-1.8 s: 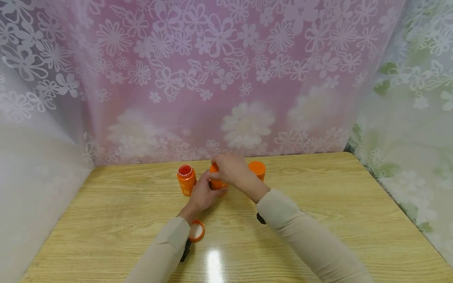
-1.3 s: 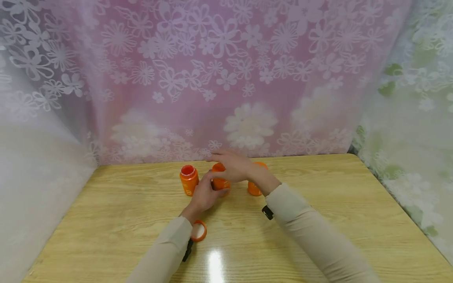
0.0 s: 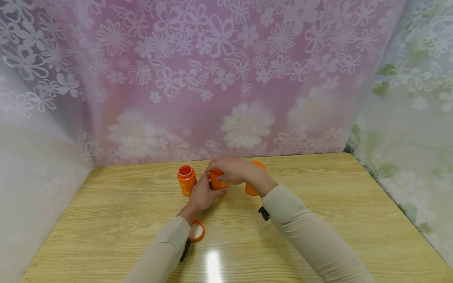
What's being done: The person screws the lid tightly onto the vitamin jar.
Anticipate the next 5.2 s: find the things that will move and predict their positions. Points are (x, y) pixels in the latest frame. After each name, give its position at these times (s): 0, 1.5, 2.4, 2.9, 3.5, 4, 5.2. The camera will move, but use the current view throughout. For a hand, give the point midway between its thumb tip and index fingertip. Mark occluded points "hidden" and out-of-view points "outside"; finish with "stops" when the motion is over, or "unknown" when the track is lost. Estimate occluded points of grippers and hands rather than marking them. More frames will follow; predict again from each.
left hand: (226, 181) (226, 181) (185, 190) (185, 178) (193, 177) (195, 177) (197, 178)
right hand: (216, 176) (215, 173) (213, 173) (207, 183) (208, 212) (207, 223) (191, 240)

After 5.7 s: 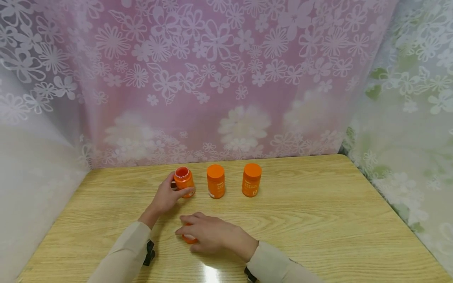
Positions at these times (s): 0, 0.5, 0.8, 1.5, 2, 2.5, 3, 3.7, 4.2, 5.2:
orange jar lid: (190, 235) (188, 236) (189, 235) (188, 234) (190, 210) (185, 177) (184, 161) (179, 164) (181, 167) (181, 170)
right hand: (189, 240) (190, 239) (190, 239) (189, 236) (188, 213) (183, 178) (185, 156) (183, 166) (184, 171) (182, 173)

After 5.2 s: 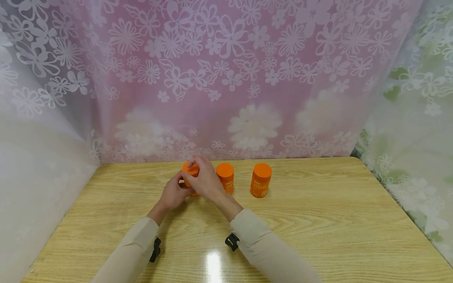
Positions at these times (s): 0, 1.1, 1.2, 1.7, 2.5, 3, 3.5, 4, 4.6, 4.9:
right hand: (191, 171) (187, 171) (187, 171) (185, 168) (185, 171) (187, 173) (187, 168) (181, 167) (185, 171) (184, 167)

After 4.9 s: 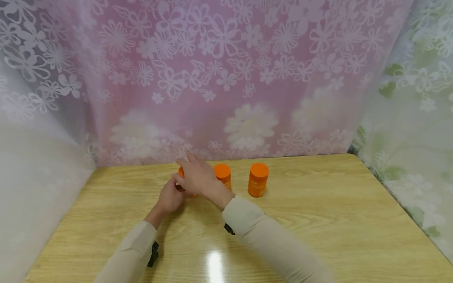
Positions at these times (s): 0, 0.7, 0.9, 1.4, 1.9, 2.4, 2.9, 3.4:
right hand: (180, 168) (185, 174) stops

